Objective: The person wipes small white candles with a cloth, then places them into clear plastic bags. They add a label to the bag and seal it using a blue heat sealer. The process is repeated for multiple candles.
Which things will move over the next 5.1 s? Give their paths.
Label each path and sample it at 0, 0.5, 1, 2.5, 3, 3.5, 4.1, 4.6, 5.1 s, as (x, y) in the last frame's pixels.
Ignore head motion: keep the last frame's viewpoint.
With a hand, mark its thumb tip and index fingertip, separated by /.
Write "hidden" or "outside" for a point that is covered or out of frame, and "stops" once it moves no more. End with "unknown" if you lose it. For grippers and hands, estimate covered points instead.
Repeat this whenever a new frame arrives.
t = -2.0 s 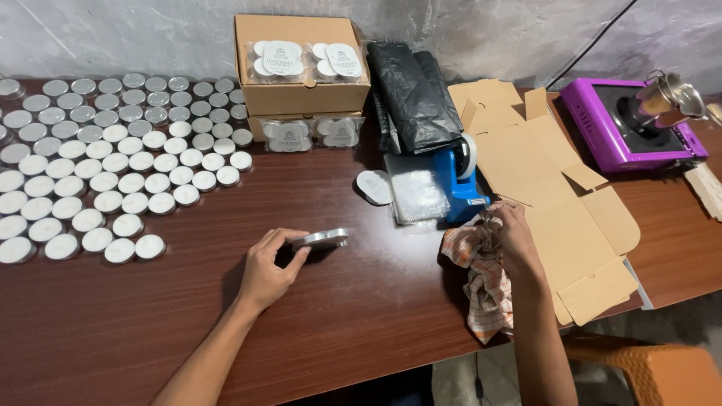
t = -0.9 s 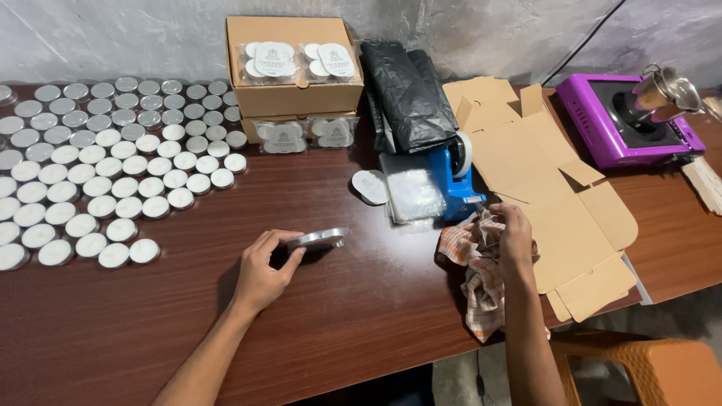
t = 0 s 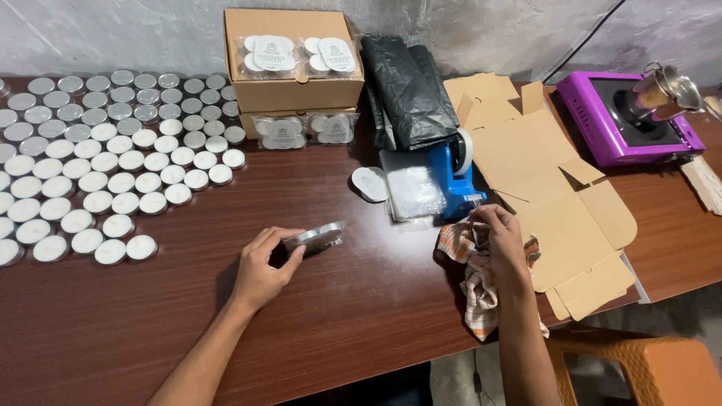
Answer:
clear plastic bag of white candles: (315, 236) (313, 239) (316, 239) (336, 259) (330, 263) (334, 265) (339, 263) (332, 268) (349, 272)
left hand: (303, 247)/(304, 236) (304, 249)/(303, 237) (304, 251)/(303, 234) (331, 279)/(334, 276) (332, 278)/(337, 284) (336, 283)/(341, 289) (333, 291)/(338, 288) (331, 289)/(337, 288) (329, 280)/(335, 275)
right hand: (479, 208)/(475, 213) (475, 210)/(469, 215) (474, 210)/(470, 213) (357, 252)/(359, 260) (341, 257)/(347, 267) (340, 267)/(351, 268) (358, 251)/(351, 239) (345, 296)/(335, 261) (344, 279)/(339, 265)

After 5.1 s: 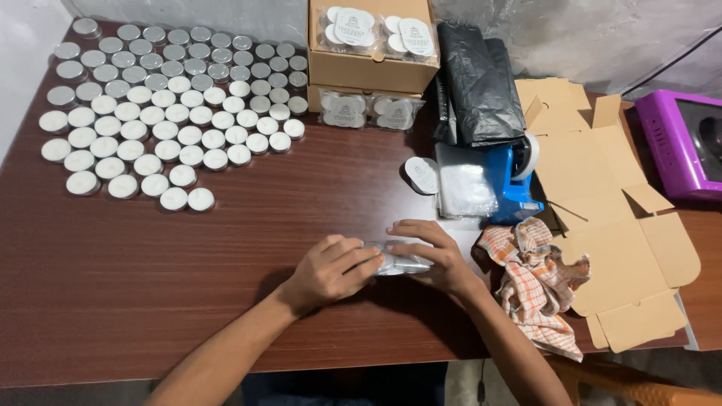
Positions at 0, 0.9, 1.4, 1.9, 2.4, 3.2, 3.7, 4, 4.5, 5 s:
clear plastic bag of white candles: (395, 259) (374, 180) (381, 158) (384, 154) stops
orange and white checked cloth: (532, 284) (532, 284) (532, 284) (532, 284) (532, 284) (532, 284) (519, 284) (505, 306) (444, 284) (448, 268)
white tealight candle: (201, 200) (201, 200) (201, 200) (201, 200) (201, 200) (201, 200) (201, 200) (201, 200) (201, 200) (214, 194)
left hand: (377, 263)/(384, 260) (324, 205)/(327, 195) (326, 207)/(335, 202) (325, 208)/(336, 205) (326, 209)/(334, 204) (341, 230)/(338, 218) (341, 225)/(336, 210) (329, 212)/(325, 203) (232, 197)/(186, 199) (228, 198)/(197, 199)
right hand: (390, 266)/(386, 250) (381, 184)/(401, 175) (373, 184)/(376, 164) (368, 198)/(372, 169) (368, 202)/(373, 171) (398, 251)/(395, 236) (501, 261)/(506, 253) (492, 258)/(497, 270) (391, 203)/(388, 210) (369, 204)/(361, 194)

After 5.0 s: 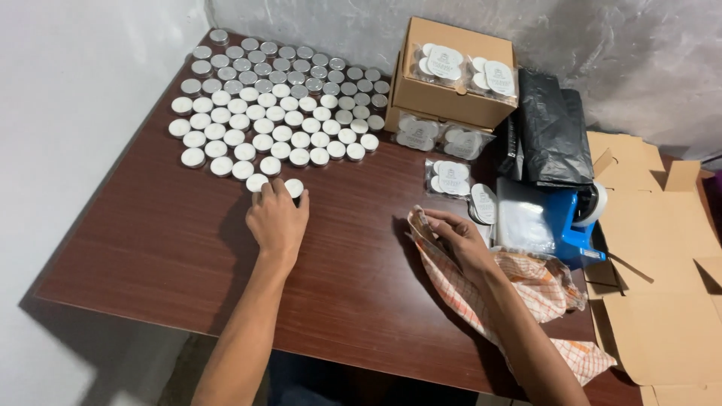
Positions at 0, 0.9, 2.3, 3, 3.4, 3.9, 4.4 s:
orange and white checked cloth: (502, 291) (523, 288) (525, 292) (518, 283) stops
white tealight candle: (293, 188) (364, 210) (410, 220) (416, 216) (416, 222) stops
left hand: (304, 194)/(279, 190) (370, 221)/(359, 203) (418, 232)/(408, 210) (420, 228)/(415, 207) (421, 233)/(415, 211) stops
right hand: (429, 221)/(422, 212) (431, 237)/(425, 217) (424, 235)/(425, 232) (423, 225)/(431, 199) (429, 223)/(427, 208) (427, 230)/(431, 213) (424, 233)/(430, 213)

